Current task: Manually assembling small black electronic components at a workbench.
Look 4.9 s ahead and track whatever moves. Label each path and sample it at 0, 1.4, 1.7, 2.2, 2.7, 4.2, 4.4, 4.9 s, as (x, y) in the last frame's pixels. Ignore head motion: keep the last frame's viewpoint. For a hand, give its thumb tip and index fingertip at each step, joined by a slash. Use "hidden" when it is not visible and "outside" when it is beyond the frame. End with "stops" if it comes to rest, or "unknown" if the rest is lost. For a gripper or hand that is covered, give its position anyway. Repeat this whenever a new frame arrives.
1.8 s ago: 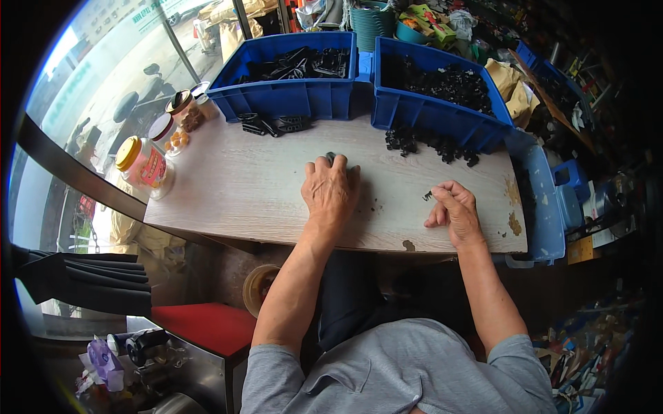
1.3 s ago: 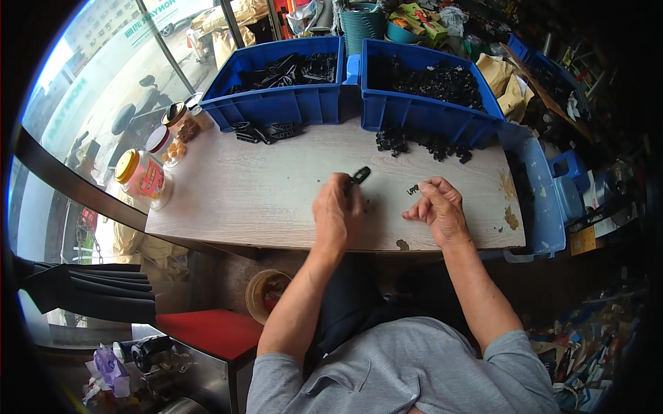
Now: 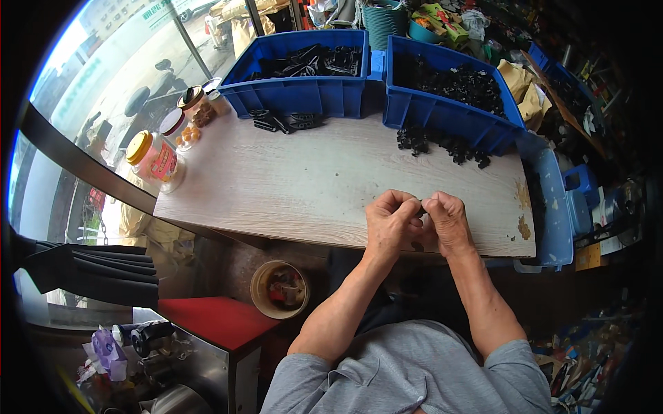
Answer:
black oblong plastic housing: (304, 123) (333, 137) (337, 141) (343, 148) (343, 148) (413, 197) (411, 199) (416, 203)
small black spring clip: hidden (480, 163) (479, 164) (452, 187) (435, 192) (426, 191) (422, 191) hidden
left hand: (415, 198)/(414, 203) (331, 143)/(330, 130) (337, 148)/(338, 133) (427, 190)/(421, 178) (428, 183)/(427, 190) (425, 202)/(420, 193) (424, 198)/(419, 191) (411, 190)/(412, 195)
right hand: (426, 199)/(432, 215) (481, 170)/(484, 165) (482, 173)/(483, 171) (458, 189)/(458, 191) (435, 198)/(435, 193) (430, 193)/(430, 189) (428, 193)/(429, 189) (422, 193)/(429, 210)

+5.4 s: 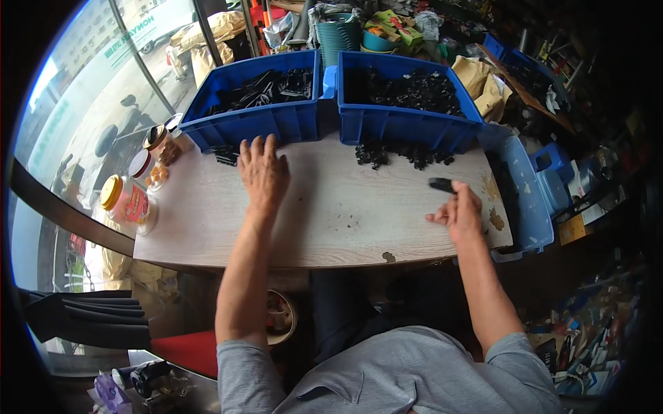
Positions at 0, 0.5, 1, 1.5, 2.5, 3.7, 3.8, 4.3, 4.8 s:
black oblong plastic housing: (271, 146) (271, 146) (293, 152) (289, 157) (289, 157) (384, 204) (391, 205) (385, 213) (453, 182)
small black spring clip: hidden hidden (449, 161) (431, 174) (391, 202) (393, 197) hidden hidden hidden
left hand: (284, 158)/(275, 136) (277, 155)/(275, 141) (287, 154)/(281, 151) (362, 189)/(362, 184) (376, 195)/(369, 190) (395, 205)/(392, 201) (390, 201)/(390, 201) (382, 202)/(384, 204) (254, 159)/(246, 149)
right hand: (456, 181)/(455, 198) (473, 165)/(472, 174) (449, 158)/(454, 165) (435, 174)/(438, 178) (400, 197)/(399, 197) (401, 197)/(401, 195) (400, 197)/(400, 196) (393, 198)/(398, 212) (467, 176)/(464, 192)

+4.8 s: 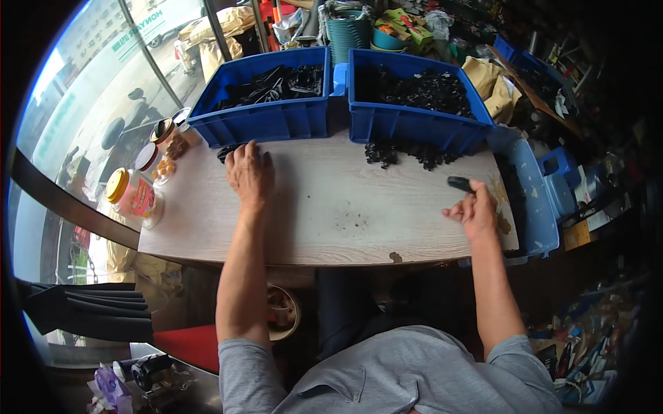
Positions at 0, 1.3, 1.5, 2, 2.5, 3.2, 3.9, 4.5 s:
black oblong plastic housing: hidden (298, 165) (297, 166) (297, 166) (297, 166) (305, 166) (386, 204) (398, 212)
small black spring clip: hidden (438, 164) (442, 171) (427, 204) (418, 202) (415, 203) (406, 195) hidden
left hand: (263, 154)/(256, 144) (295, 166)/(287, 156) (320, 177)/(317, 167) (417, 201)/(418, 195) (412, 196)/(413, 200) (302, 173)/(292, 170) (384, 211)/(380, 200) (397, 205)/(396, 205)
right hand: (475, 179)/(472, 194) (438, 167)/(439, 171) (445, 172)/(445, 180) (431, 194)/(431, 208) (422, 201)/(422, 200) (425, 199)/(425, 200) (414, 196)/(412, 195) (406, 202)/(406, 199)

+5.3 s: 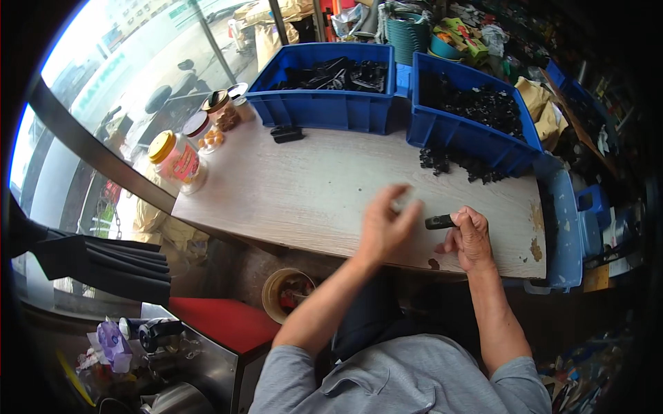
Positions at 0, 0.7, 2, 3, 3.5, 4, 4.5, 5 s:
black oblong plastic housing: (288, 137) (322, 152) (384, 195) (380, 197) (380, 197) (380, 197) (387, 194) (424, 221)
black oblong plastic housing: (286, 130) (325, 144) (334, 146) stops
small black spring clip: hidden hidden (450, 172) (436, 207) (432, 215) (426, 219) (430, 214) (435, 215)
left hand: (412, 200)/(406, 188) (311, 162)/(317, 148) (371, 205)/(381, 195) (410, 218)/(410, 199) (427, 218)/(429, 214) (421, 212)/(423, 215) (380, 202)/(377, 189) (426, 226)/(425, 217)
right hand: (456, 211)/(461, 228) (536, 202)/(530, 210) (450, 175)/(452, 179) (444, 210)/(446, 218) (441, 212)/(437, 221) (433, 219)/(433, 216) (441, 213)/(440, 214) (443, 215)/(442, 214)

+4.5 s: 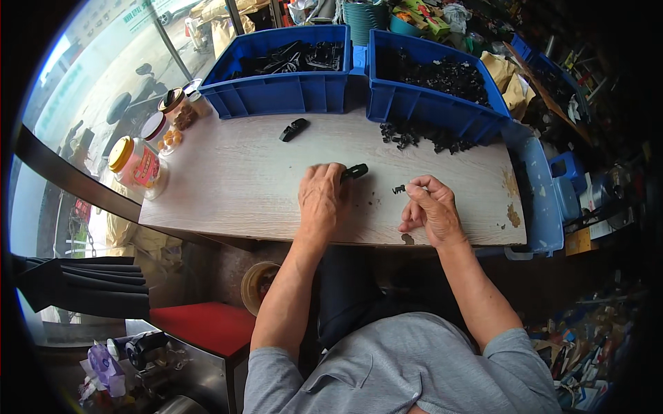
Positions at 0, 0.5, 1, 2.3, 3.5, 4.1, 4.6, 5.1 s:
black oblong plastic housing: (352, 173) (394, 195) (390, 195) (395, 195) (408, 193) hidden hidden hidden
small black spring clip: hidden hidden hidden hidden hidden (386, 137) (393, 166) (401, 187)
left hand: (346, 181)/(342, 168) (396, 201)/(394, 192) (398, 198)/(396, 190) (398, 195)/(394, 191) (395, 174)/(395, 173) (386, 145)/(382, 138) (387, 170)/(383, 171) (385, 176)/(381, 174)
right hand: (410, 186)/(409, 188) (412, 188)/(412, 188) (407, 189)/(407, 189) (411, 188)/(409, 188) (414, 188)/(421, 203) (512, 173)/(503, 182) (427, 173)/(423, 175) (409, 181)/(408, 182)

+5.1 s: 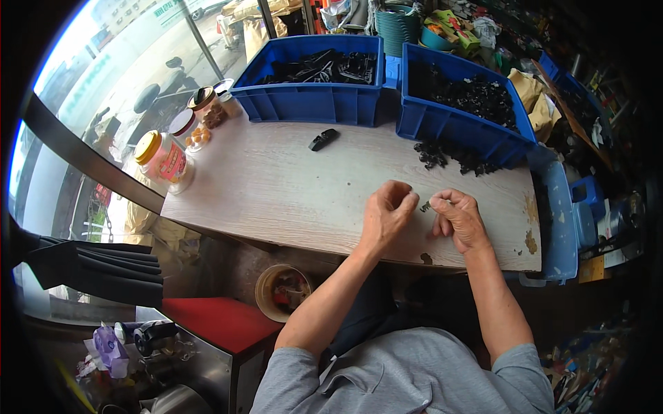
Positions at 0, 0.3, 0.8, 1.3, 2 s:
black oblong plastic housing: (324, 139) (325, 138) (378, 172) (421, 206) (415, 210)
small black spring clip: (425, 206) (427, 203) (435, 192) (429, 199) hidden
left hand: (410, 194)/(406, 191) (330, 148)/(321, 136) (378, 177)/(373, 168) (428, 211)/(425, 199) (407, 200)/(409, 202)
right hand: (433, 201)/(431, 201) (437, 196)/(435, 199) (444, 191)/(442, 192) (438, 197)/(436, 195) (419, 197)/(424, 212)

